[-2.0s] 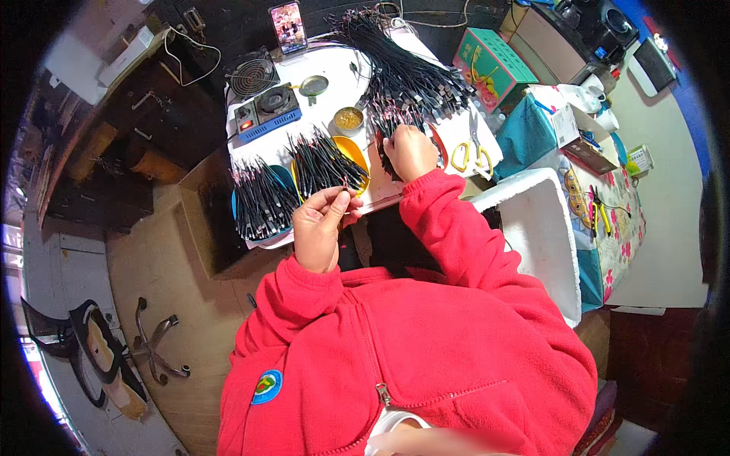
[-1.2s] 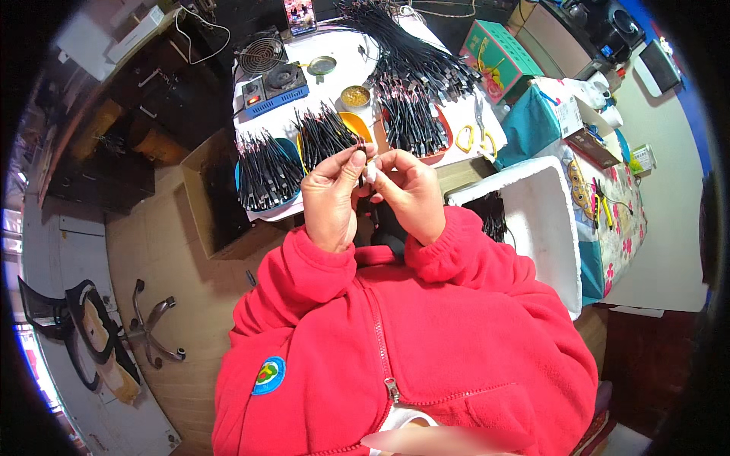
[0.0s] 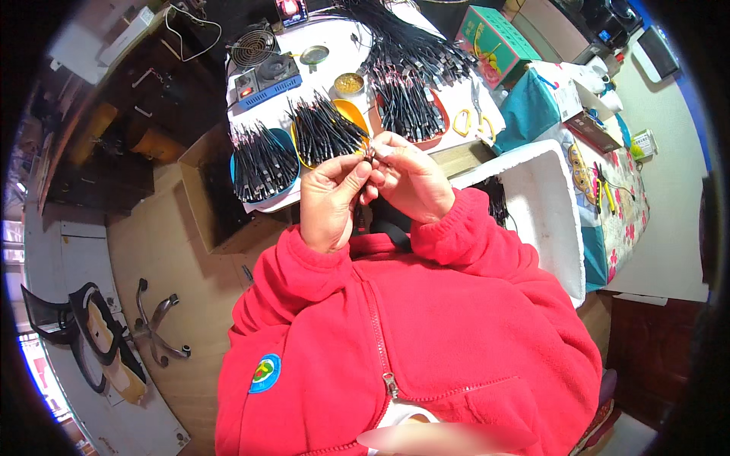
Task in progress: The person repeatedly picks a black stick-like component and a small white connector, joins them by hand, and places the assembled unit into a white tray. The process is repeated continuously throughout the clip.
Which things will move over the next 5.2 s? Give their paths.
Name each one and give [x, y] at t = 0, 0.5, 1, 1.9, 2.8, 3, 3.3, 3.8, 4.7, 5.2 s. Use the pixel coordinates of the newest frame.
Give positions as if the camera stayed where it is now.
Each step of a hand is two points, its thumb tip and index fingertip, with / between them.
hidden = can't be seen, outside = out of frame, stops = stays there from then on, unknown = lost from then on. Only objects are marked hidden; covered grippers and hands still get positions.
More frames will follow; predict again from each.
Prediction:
bunch of black cables: [368, 160] [366, 163] [366, 165] [357, 153] [323, 154] [336, 145] [271, 97] [322, 159] [343, 159] [353, 155]
long black USB cable: hidden hidden hidden hidden [400, 18] [379, 62] [332, 182] [354, 130] hidden hidden
left hand: [363, 166]/[371, 158] [359, 167]/[360, 155] [357, 166]/[362, 159] [355, 160]/[364, 162] [319, 148]/[331, 151] [325, 123]/[336, 115] [258, 81]/[272, 78] [321, 165]/[337, 166] [339, 168]/[352, 173] [348, 160]/[359, 157]
right hand: [384, 148]/[378, 147] [384, 152]/[382, 150] [390, 153]/[392, 143] [393, 92]/[388, 92] [401, 28]/[405, 28] [400, 37]/[404, 39] [350, 199]/[355, 193] [380, 116]/[363, 113] [378, 146]/[368, 139] [376, 147]/[368, 145]

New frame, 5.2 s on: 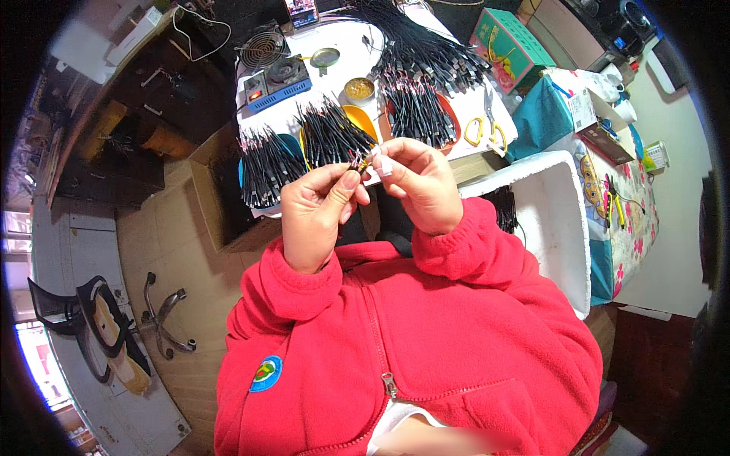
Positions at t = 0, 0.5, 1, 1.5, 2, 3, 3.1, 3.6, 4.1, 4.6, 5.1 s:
bunch of black cables: [359, 170] [368, 189] [374, 190] [370, 184] [365, 214] [385, 213] [383, 215] [385, 211] [374, 238] [362, 240] [379, 251]
left hand: [354, 175]/[365, 171] [364, 194]/[376, 199] [371, 193]/[381, 198] [368, 190]/[376, 192] [364, 221]/[369, 228] [379, 227]/[380, 219] [377, 226]/[378, 214] [377, 223]/[380, 211] [367, 243]/[372, 242] [351, 244]/[360, 239] [371, 253]/[379, 246]
right hand: [383, 163]/[375, 159] [383, 177]/[373, 175] [379, 174]/[370, 176] [383, 185]/[384, 168] [445, 136]/[439, 149] [395, 208]/[390, 214] [397, 214]/[396, 206] [392, 210]/[392, 219] [389, 238]/[382, 225] [414, 205]/[408, 185] [394, 250]/[393, 242]

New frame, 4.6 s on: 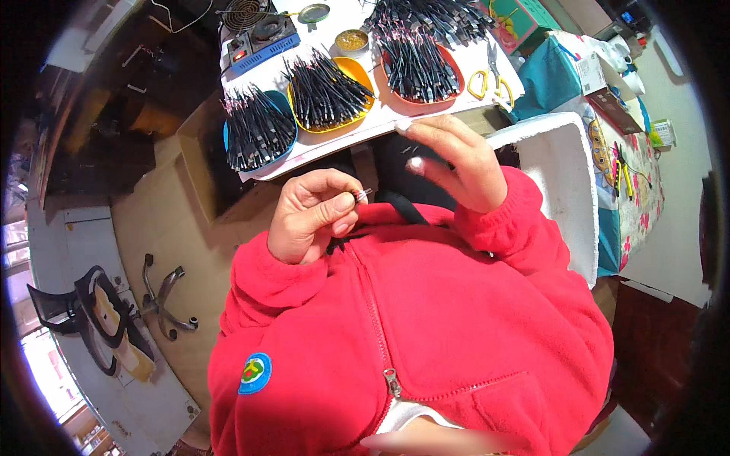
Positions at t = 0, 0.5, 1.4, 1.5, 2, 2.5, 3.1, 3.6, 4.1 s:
bunch of black cables: [358, 197] [378, 209] [399, 232] [402, 234] [384, 260] [386, 242] [384, 211] [342, 70] [354, 44]
left hand: [346, 201]/[356, 195] [370, 211]/[379, 203] [388, 234]/[397, 224] [392, 237]/[401, 228] [368, 256]/[385, 255] [377, 253]/[383, 237] [370, 226]/[376, 212] [324, 82]/[324, 72] [348, 47]/[349, 44]
right hand: [417, 158]/[410, 133] [396, 207]/[394, 198] [421, 226]/[422, 221] [421, 236]/[421, 229] [406, 256]/[406, 254] [418, 242]/[416, 233] [397, 202]/[400, 202] [370, 195]/[371, 191] [364, 206]/[363, 204]

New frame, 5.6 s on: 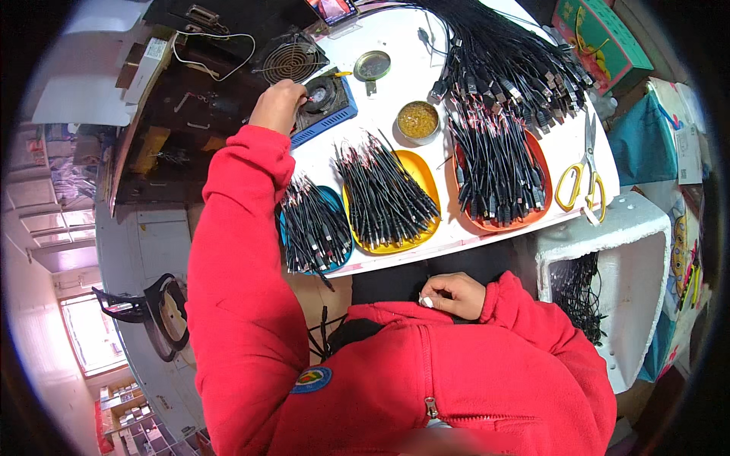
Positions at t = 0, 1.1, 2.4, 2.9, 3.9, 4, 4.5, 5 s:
bunch of black cables: [309, 99] [278, 123] hidden hidden hidden hidden hidden hidden
bunch of black cables: hidden hidden hidden hidden [250, 208] [262, 228] [384, 327] [392, 342]
left hand: [301, 98]/[301, 94] [271, 128]/[269, 119] [317, 196]/[310, 199] [306, 196]/[296, 200] [261, 218]/[259, 215] [264, 231]/[266, 222] [359, 331]/[372, 314] [382, 347]/[395, 334]
right hand: [428, 302]/[426, 300] [428, 303]/[427, 300] [587, 261]/[594, 267] [516, 278]/[525, 273] [401, 190]/[407, 184] [398, 221]/[403, 214] [400, 337]/[403, 327] [409, 349]/[407, 326]

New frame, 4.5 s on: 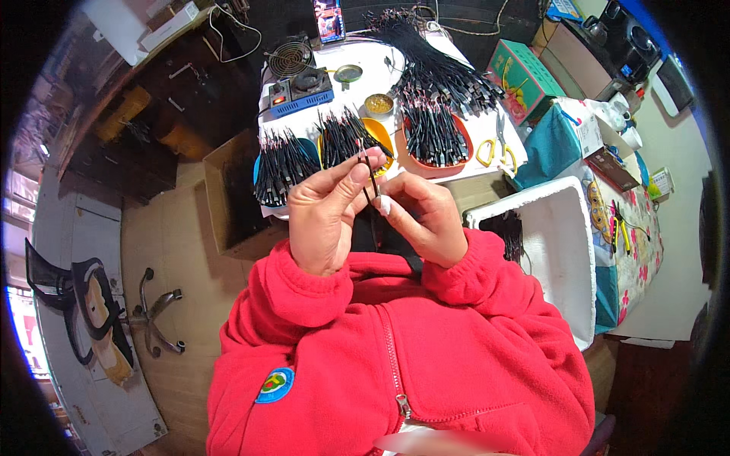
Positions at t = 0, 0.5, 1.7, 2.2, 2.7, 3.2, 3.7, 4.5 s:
bunch of black cables: [371, 180] [383, 178] [379, 214] [380, 177] [384, 195] [383, 196] [389, 198] [365, 172]
left hand: [356, 170]/[368, 155] [374, 186]/[382, 178] [367, 173]/[386, 175] [373, 185]/[376, 181] [375, 197]/[378, 202] [375, 200]/[376, 202] [384, 210]/[389, 199] [363, 176]/[365, 176]
right hand: [380, 203]/[381, 197] [400, 169]/[395, 158] [393, 158]/[388, 152] [400, 172]/[393, 170] [394, 186]/[387, 177] [395, 187]/[386, 180] [393, 186]/[386, 187] [459, 132]/[462, 131]

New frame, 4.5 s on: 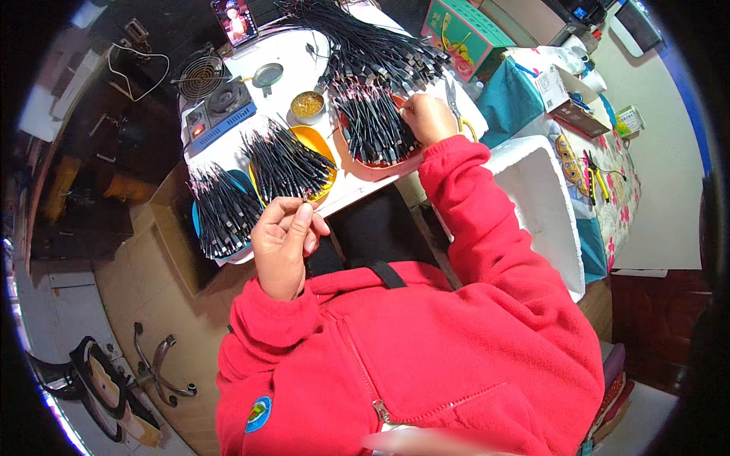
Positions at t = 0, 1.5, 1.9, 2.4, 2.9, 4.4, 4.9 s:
bunch of black cables: [307, 202] [309, 226] [322, 231] [331, 232] [343, 237] [290, 200] [305, 203]
short black cable: [401, 105] [338, 190] [328, 240] hidden hidden hidden hidden
long black USB cable: hidden hidden hidden hidden hidden [363, 30] [340, 89]
left hand: [306, 207]/[309, 205] [293, 203]/[305, 196] [309, 223]/[317, 207] [323, 237]/[336, 228] [339, 242]/[351, 238] [289, 210]/[302, 209] [270, 152]/[288, 148]
right hand: [406, 112]/[408, 109] [354, 212]/[349, 209] [342, 244]/[337, 238] [352, 225]/[343, 207] [358, 227]/[348, 222] [359, 31]/[374, 29] [366, 239]/[374, 228]

